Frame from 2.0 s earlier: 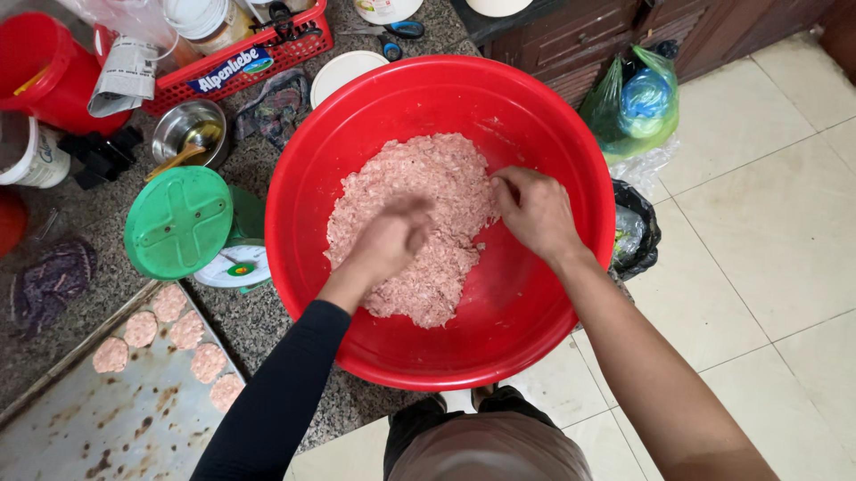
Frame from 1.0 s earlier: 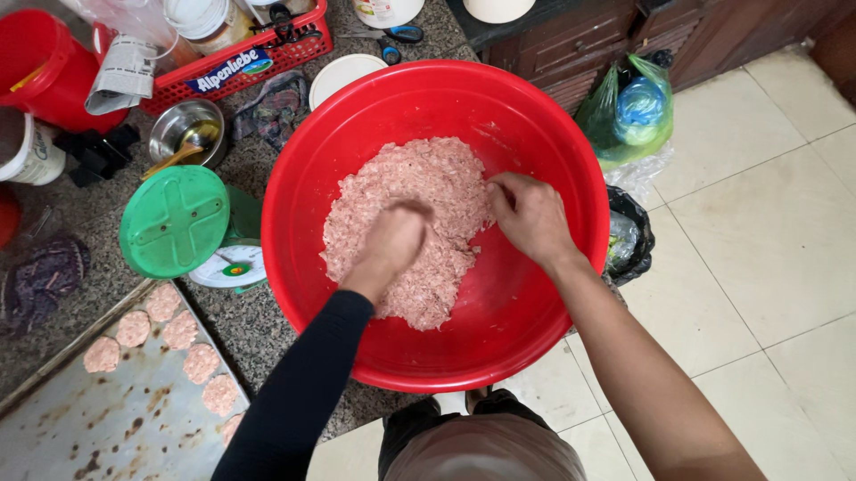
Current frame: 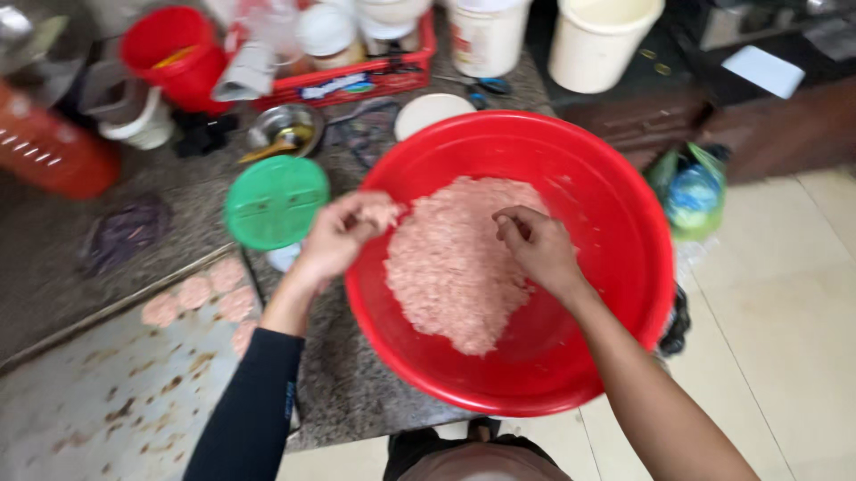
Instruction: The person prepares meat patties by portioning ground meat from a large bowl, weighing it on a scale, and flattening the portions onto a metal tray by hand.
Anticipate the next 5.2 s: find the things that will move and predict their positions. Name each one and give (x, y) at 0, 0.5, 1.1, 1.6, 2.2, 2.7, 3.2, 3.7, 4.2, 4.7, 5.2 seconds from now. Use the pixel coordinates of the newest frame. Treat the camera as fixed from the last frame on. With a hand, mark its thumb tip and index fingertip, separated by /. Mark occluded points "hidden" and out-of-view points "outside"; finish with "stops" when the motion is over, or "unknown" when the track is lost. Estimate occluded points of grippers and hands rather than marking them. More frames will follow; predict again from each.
portion of ground meat: (380, 212) (268, 216) (266, 220) (266, 220) (266, 220) (266, 220) (263, 222) (259, 225) (251, 234) (264, 227) (186, 277)
left hand: (377, 223)/(387, 200) (277, 227)/(272, 200) (226, 216)/(235, 207) (336, 218)/(356, 199) (440, 231)/(450, 220) (419, 242)/(434, 241) (272, 199)/(288, 181) (248, 265)/(259, 230) (213, 240)/(226, 223) (272, 239)/(281, 228) (171, 264)/(174, 245)
right hand: (503, 220)/(498, 218) (373, 232)/(373, 229) (325, 253)/(330, 250) (433, 234)/(430, 233) (527, 245)/(520, 244) (505, 227)/(499, 227) (456, 214)/(448, 214) (377, 231)/(375, 232) (344, 232)/(342, 234) (338, 246)/(338, 245) (294, 264)/(293, 263)

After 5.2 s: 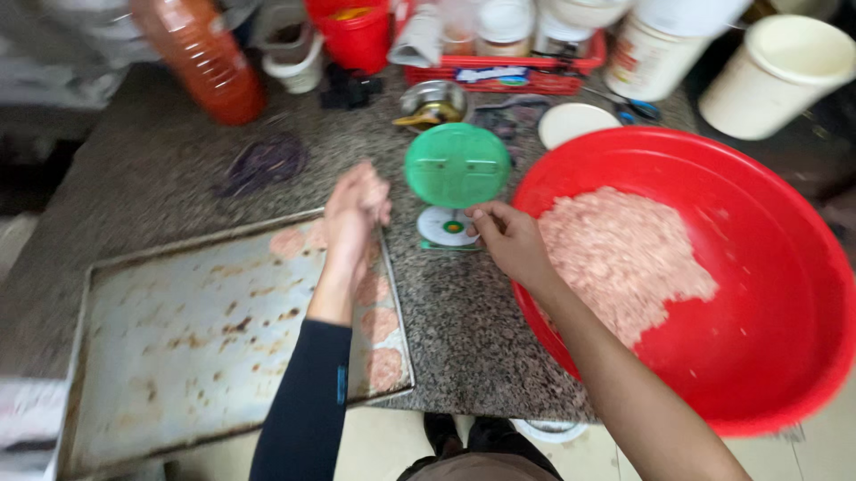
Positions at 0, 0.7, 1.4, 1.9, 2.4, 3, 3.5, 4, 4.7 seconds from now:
portion of ground meat: (374, 200) (232, 355) (185, 279) (207, 274) (212, 258) (201, 254) (159, 290) (191, 330) (216, 304)
metal baking tray: (234, 341) (234, 341) (234, 341) (234, 341) (234, 341) (234, 341) (234, 341) (251, 319) (240, 328)
left hand: (364, 184)/(366, 168) (205, 329)/(231, 350) (190, 254)/(203, 278) (191, 254)/(206, 264) (203, 247)/(216, 245) (189, 241)/(203, 240) (139, 264)/(156, 288) (159, 315)/(185, 324) (181, 291)/(209, 295)
right hand: (477, 215)/(470, 215) (326, 261)/(320, 263) (269, 278)/(266, 262) (270, 275)/(270, 261) (266, 274)/(267, 260) (269, 276)/(269, 262) (266, 289)/(274, 265) (373, 237)/(383, 222) (281, 264)/(276, 252)

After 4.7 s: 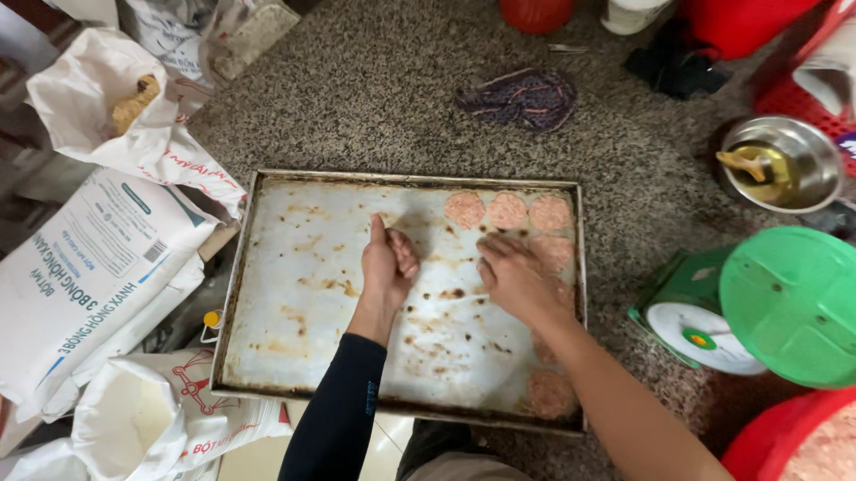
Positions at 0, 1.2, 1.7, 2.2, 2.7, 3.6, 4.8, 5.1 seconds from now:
portion of ground meat: (397, 254) hidden (426, 201) (426, 201) (427, 202) (426, 207) (420, 201) (420, 202)
left hand: (373, 217)/(396, 240) (431, 231)/(424, 196) (430, 208)/(424, 178) (439, 235)/(431, 200) (427, 219)/(421, 184) (429, 221)/(424, 191) (429, 243)/(426, 202) (440, 243)/(435, 204)
right hand: (482, 264)/(482, 243) (464, 261)/(482, 247) (465, 263)/(483, 261) (465, 263)/(484, 251) (466, 263)/(486, 260) stops

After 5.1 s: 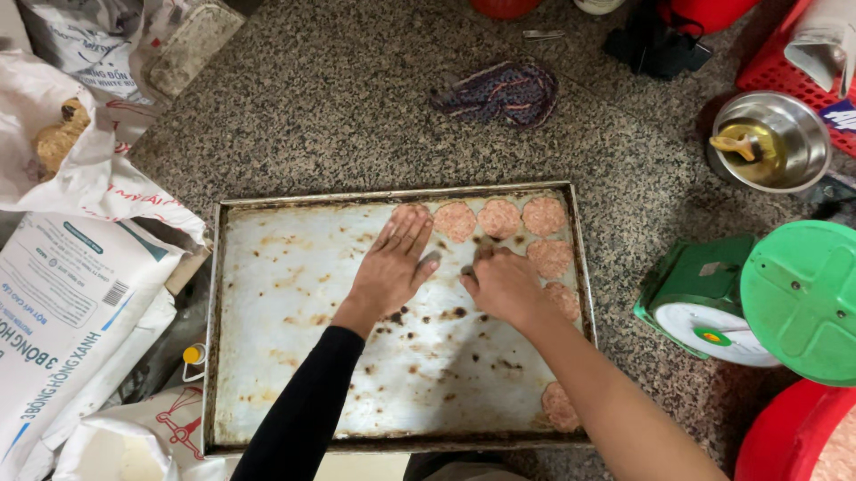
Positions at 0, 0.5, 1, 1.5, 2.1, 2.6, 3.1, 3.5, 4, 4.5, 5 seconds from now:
portion of ground meat: (411, 218) (410, 223) (412, 224) (412, 223) (411, 220) (409, 222) (407, 218) (412, 220) (416, 223) (415, 223) (430, 227)
left hand: (437, 261)/(427, 218) (391, 222)/(392, 203) (400, 225)/(415, 187) (400, 225)/(396, 191) (432, 244)/(426, 209) (396, 226)/(386, 192) (431, 241)/(424, 208) (415, 244)/(406, 209) (401, 240)/(390, 205) (425, 251)/(424, 215) (422, 269)/(416, 236)
right hand: (461, 279)/(485, 276) (463, 281)/(487, 281) (465, 280)/(482, 279) (467, 282)/(478, 282) (466, 282)/(483, 277) (467, 281)/(482, 279) (466, 283)/(482, 280) (467, 281)/(487, 273) (468, 282)/(482, 278) (466, 282)/(485, 275) (519, 295)/(518, 277)

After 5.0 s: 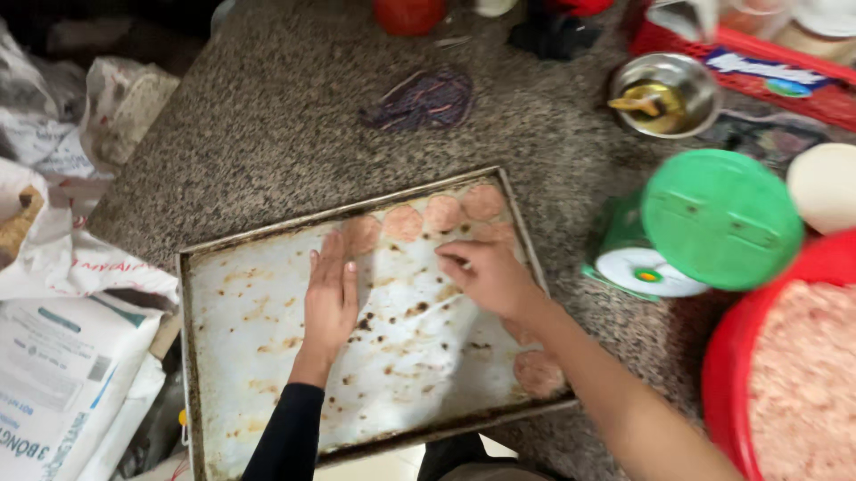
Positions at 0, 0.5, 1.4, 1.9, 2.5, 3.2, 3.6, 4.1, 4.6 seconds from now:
portion of ground meat: hidden hidden hidden hidden (832, 380) (753, 241) (715, 234) (710, 233) (695, 211)
left hand: (351, 264)/(342, 237) (792, 390)/(802, 358) (782, 402)/(794, 399) (808, 394)/(825, 373) (830, 395)/(849, 386) (746, 240)/(753, 205) (706, 206)/(710, 193) (700, 221)/(706, 218) (716, 229)/(702, 217)
right hand: (442, 264)/(441, 250) outside outside outside outside outside outside (853, 300)/(838, 284) (850, 308)/(841, 293)

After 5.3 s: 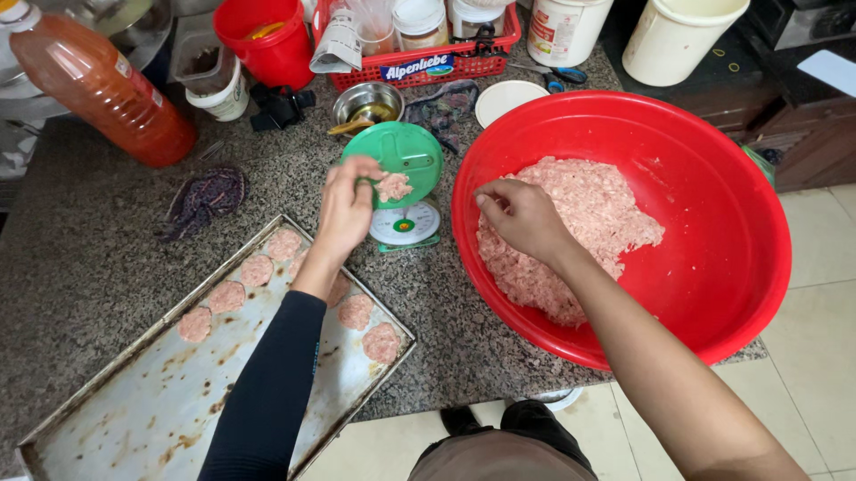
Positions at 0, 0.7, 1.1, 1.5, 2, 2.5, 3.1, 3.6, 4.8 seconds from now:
portion of ground meat: (392, 187) (402, 188) (363, 173) (303, 334) (218, 379) (160, 405) (145, 400) (140, 389) (130, 419)
left hand: (363, 183)/(379, 166) (406, 187)/(401, 169) (365, 162)/(369, 151) (266, 327)/(294, 323) (175, 378)/(206, 389) (111, 396)/(139, 400) (107, 400)/(128, 391) (118, 381)/(125, 377) (87, 401)/(111, 422)
right hand: (481, 201)/(479, 197) (485, 207)/(483, 204) (485, 211)/(481, 206) (405, 227)/(401, 226) (287, 291)/(287, 285) (219, 333)/(216, 321) (210, 337)/(200, 322) stops

